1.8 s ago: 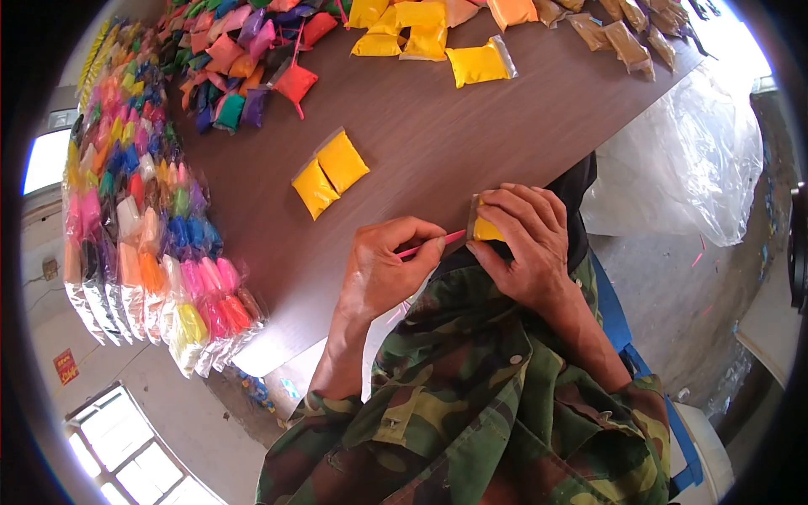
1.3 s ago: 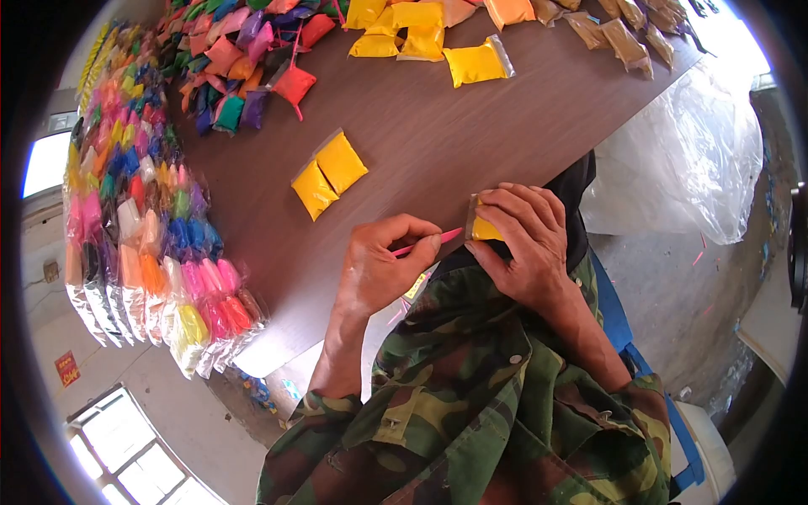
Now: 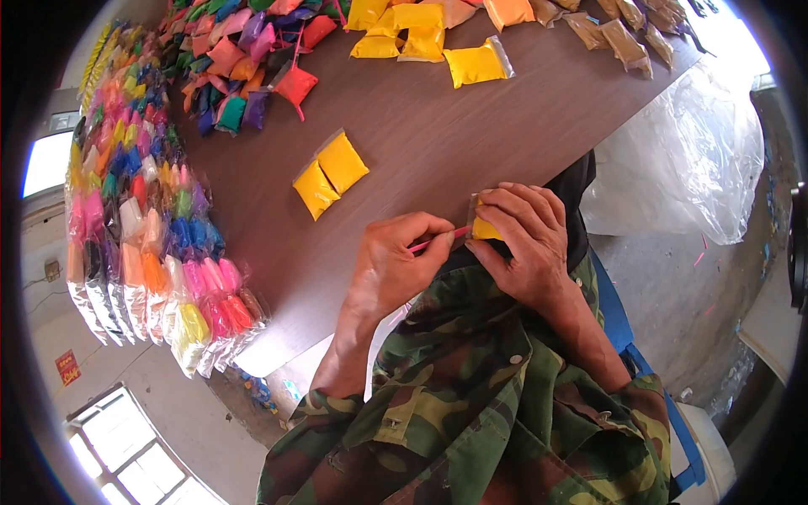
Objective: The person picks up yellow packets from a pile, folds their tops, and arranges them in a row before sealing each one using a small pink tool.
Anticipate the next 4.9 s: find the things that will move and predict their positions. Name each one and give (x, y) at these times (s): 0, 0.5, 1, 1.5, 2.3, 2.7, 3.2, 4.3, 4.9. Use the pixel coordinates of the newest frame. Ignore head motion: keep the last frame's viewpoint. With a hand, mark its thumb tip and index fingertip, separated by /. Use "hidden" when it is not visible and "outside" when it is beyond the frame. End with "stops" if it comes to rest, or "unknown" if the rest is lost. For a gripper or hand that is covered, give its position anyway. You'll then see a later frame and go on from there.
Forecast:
small pink tool: (438, 240) (461, 211) (468, 205) (469, 205) (468, 205) (475, 198) (472, 194) (461, 202) (460, 194)
left hand: (447, 235)/(447, 229) (452, 221)/(449, 221) (458, 221)/(457, 216) (459, 220)/(458, 216) (457, 225)/(460, 215) (458, 221)/(458, 219) (471, 202)/(456, 222) (456, 207)/(446, 216) (452, 198)/(444, 206)

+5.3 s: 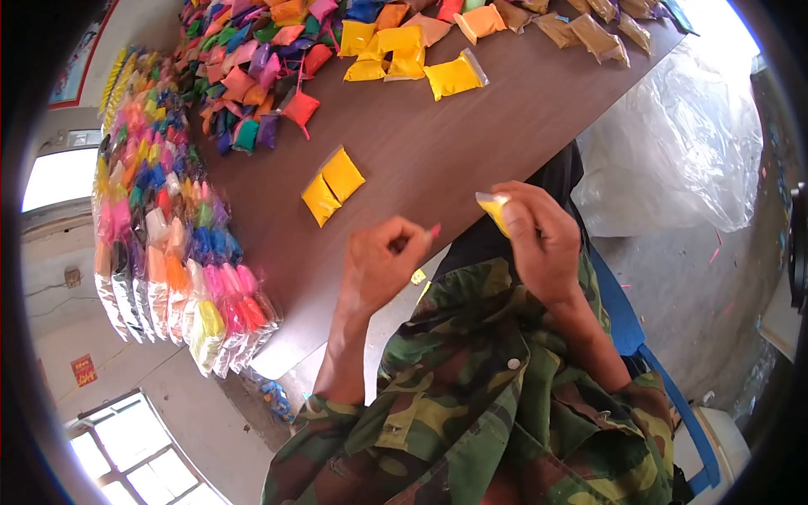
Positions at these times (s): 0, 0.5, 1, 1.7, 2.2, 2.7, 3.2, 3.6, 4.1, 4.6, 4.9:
small pink tool: (433, 232) (393, 269) (401, 258) (425, 202) (436, 184) (444, 176) (439, 165) (437, 163) (456, 204) (427, 209) (397, 215)
yellow packet: (496, 213) (488, 217) (456, 183) (457, 193) (460, 193) (460, 195) (458, 195) stops
left hand: (425, 235)/(420, 240) (395, 272)/(378, 284) (399, 263)/(391, 262) (419, 208)/(416, 204) (426, 190)/(421, 193) (433, 176)/(426, 179) (431, 168)/(424, 173) (431, 170)/(424, 174) (443, 209)/(433, 214) (421, 215)/(414, 221) (392, 224)/(386, 228)
right hand: (503, 206)/(498, 199) (477, 204)/(473, 198) (449, 176)/(447, 145) (458, 228)/(451, 199) (455, 226)/(448, 198) (454, 225)/(447, 196) (454, 223)/(447, 196) (455, 227)/(456, 196) (467, 236)/(469, 208) (469, 238)/(467, 213) (460, 228)/(458, 202)

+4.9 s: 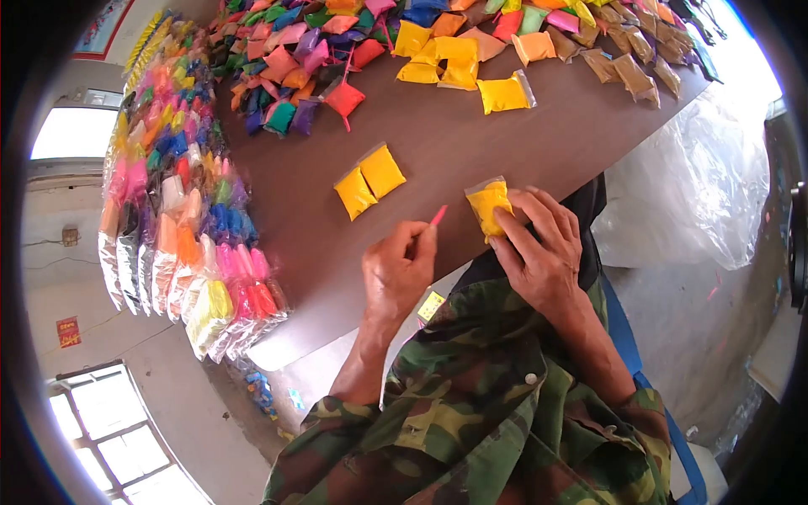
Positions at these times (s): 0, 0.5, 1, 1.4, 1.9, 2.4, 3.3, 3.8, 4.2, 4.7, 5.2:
small pink tool: (437, 218) (408, 229) (407, 228) (403, 226) (403, 226) (402, 226) (400, 228) (406, 227) stops
yellow packet: (491, 207) (491, 203) (497, 198) (437, 152) (405, 144) stops
yellow packet: (505, 93) (505, 93) (505, 93) (505, 93) (505, 93) (498, 101) (493, 174) (498, 177) (491, 177) (491, 179) (498, 162)
left hand: (431, 227)/(424, 230) (404, 240)/(397, 243) (404, 237)/(398, 240) (399, 236)/(393, 239) (398, 236)/(394, 238) (399, 236)/(393, 237) (397, 233)/(393, 236) (412, 230)/(397, 239) (411, 224)/(400, 236) (407, 228)/(401, 234) (401, 232)/(396, 239)
right hand: (497, 238)/(502, 213) (483, 270)/(484, 220) (487, 266)/(492, 209) (440, 212)/(434, 161) (425, 172)/(417, 131) (494, 128)/(491, 93) (472, 249)/(477, 191) (473, 239)/(480, 179) (478, 231)/(485, 176) (490, 232)/(489, 178) (468, 238)/(480, 169)

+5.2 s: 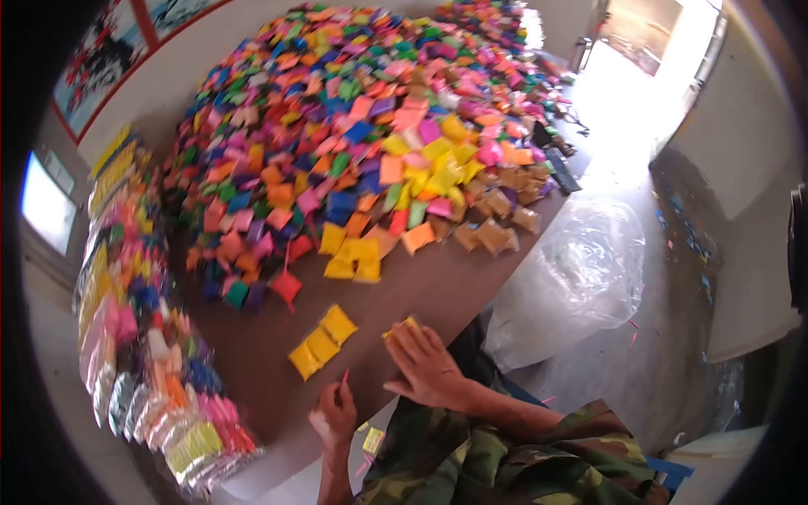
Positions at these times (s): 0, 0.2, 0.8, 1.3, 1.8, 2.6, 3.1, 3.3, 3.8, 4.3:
small pink tool: (345, 379) (346, 378) (341, 379) (342, 376) (342, 376) (347, 376) (397, 352) (409, 338) (411, 325) (411, 315)
yellow packet: (400, 331) (397, 329) (400, 331) (401, 321) (432, 323) stops
left hand: (343, 384)/(340, 389) (344, 386)/(342, 389) (339, 384)/(336, 387) (341, 383)/(336, 387) (341, 382)/(337, 386) (346, 384)/(341, 385) (395, 359)/(390, 358) (407, 345)/(402, 341) (409, 331)/(406, 327) (407, 319)/(403, 317)
right hand: (389, 383)/(389, 339) (388, 379)/(390, 334) (397, 356)/(394, 329) (406, 311)/(406, 306) (452, 322)/(454, 311) (426, 360)/(425, 329) (432, 360)/(425, 335) stops

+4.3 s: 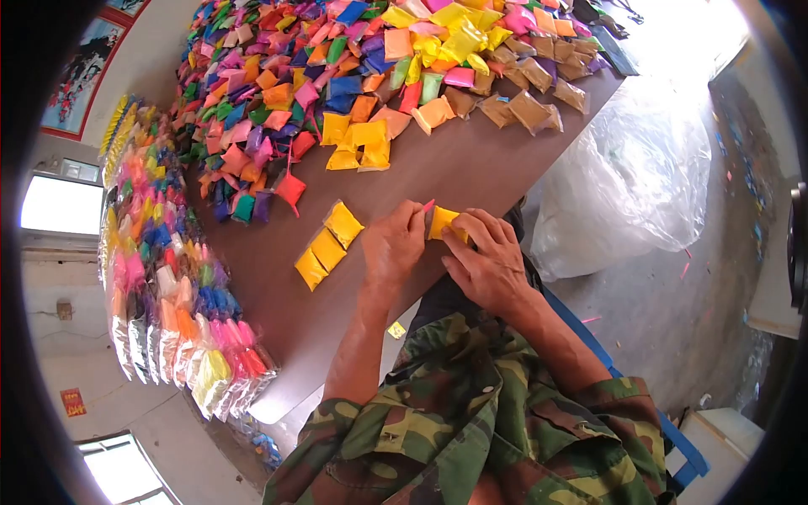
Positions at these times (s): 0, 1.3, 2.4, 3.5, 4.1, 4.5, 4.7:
small pink tool: (427, 208) (422, 216) (427, 209) (421, 243) (385, 267) (307, 311) (307, 308)
yellow packet: (444, 223) (444, 220) (444, 221) (440, 223) (439, 221) (401, 235) (341, 258)
left hand: (420, 213)/(416, 211) (414, 223)/(412, 221) (416, 215)/(414, 214) (418, 249)/(413, 250) (381, 279)/(377, 279) (308, 317)/(306, 319) (306, 314)/(304, 316)
right hand: (451, 263)/(447, 236) (448, 254)/(444, 232) (449, 241)/(445, 227) (447, 231)/(451, 224) (442, 243)/(440, 219) (409, 254)/(394, 234) (350, 271)/(329, 260)

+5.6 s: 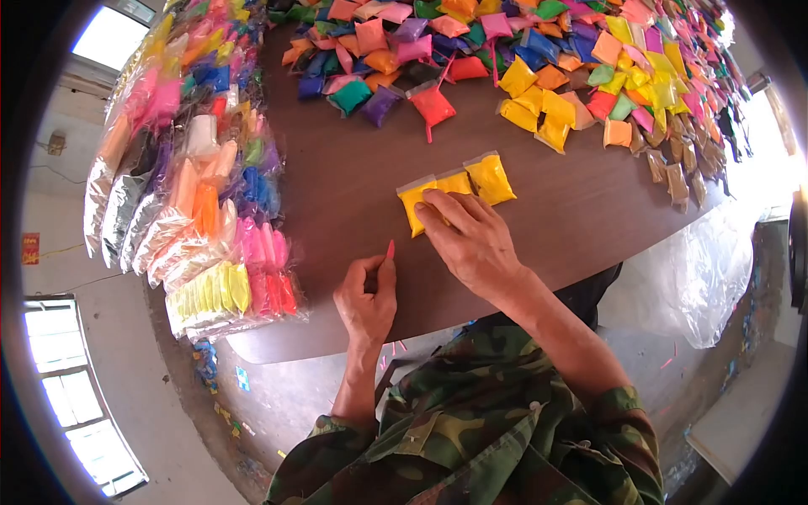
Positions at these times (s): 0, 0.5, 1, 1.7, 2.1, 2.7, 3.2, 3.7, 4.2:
yellow packet: (553, 134) (553, 134) (553, 131) (569, 242) (572, 236) stops
right hand: (436, 234)/(425, 208) (430, 242)/(425, 208) (548, 151)/(550, 134) (579, 223)/(574, 222) (588, 222)/(589, 207) (555, 278)/(569, 245) (563, 275)/(581, 243) (555, 271)/(575, 236) (556, 271)/(570, 240)

